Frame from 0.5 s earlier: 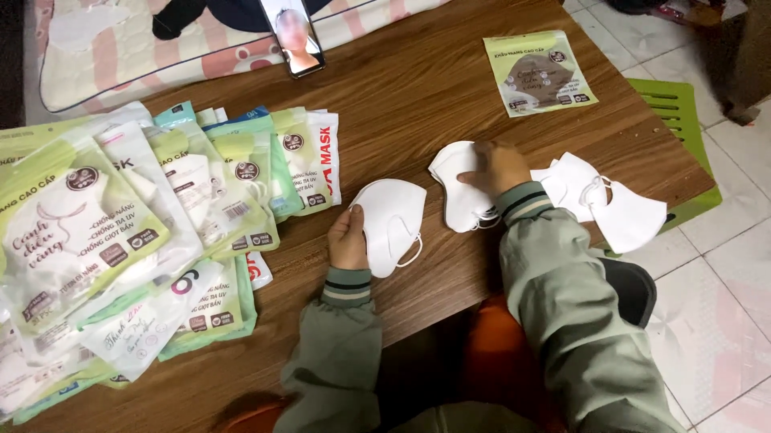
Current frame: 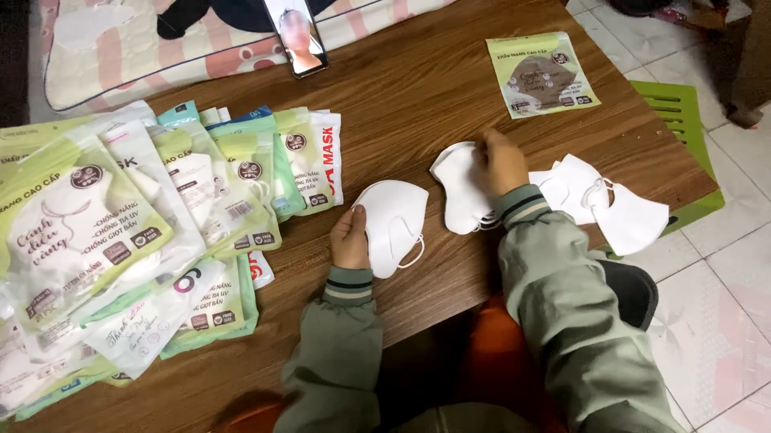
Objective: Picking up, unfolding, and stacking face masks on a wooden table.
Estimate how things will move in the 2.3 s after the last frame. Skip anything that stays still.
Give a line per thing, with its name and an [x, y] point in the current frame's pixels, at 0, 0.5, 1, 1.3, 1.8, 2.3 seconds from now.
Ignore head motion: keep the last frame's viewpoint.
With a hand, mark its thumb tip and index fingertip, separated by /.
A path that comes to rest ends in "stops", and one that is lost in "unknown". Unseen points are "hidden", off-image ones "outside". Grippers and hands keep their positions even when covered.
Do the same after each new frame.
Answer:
white folded face mask: [465, 184] [412, 213] [402, 230] stops
left hand: [360, 207]/[369, 205] [363, 205]/[374, 205] [376, 208]/[382, 207] [377, 211]/[381, 203] [394, 223]/[398, 210] [390, 221]/[390, 207]
right hand: [476, 152]/[477, 146] [429, 176]/[427, 167] [408, 189]/[408, 184] [398, 202]/[390, 181] [420, 177]/[416, 161] [459, 180]/[480, 155]

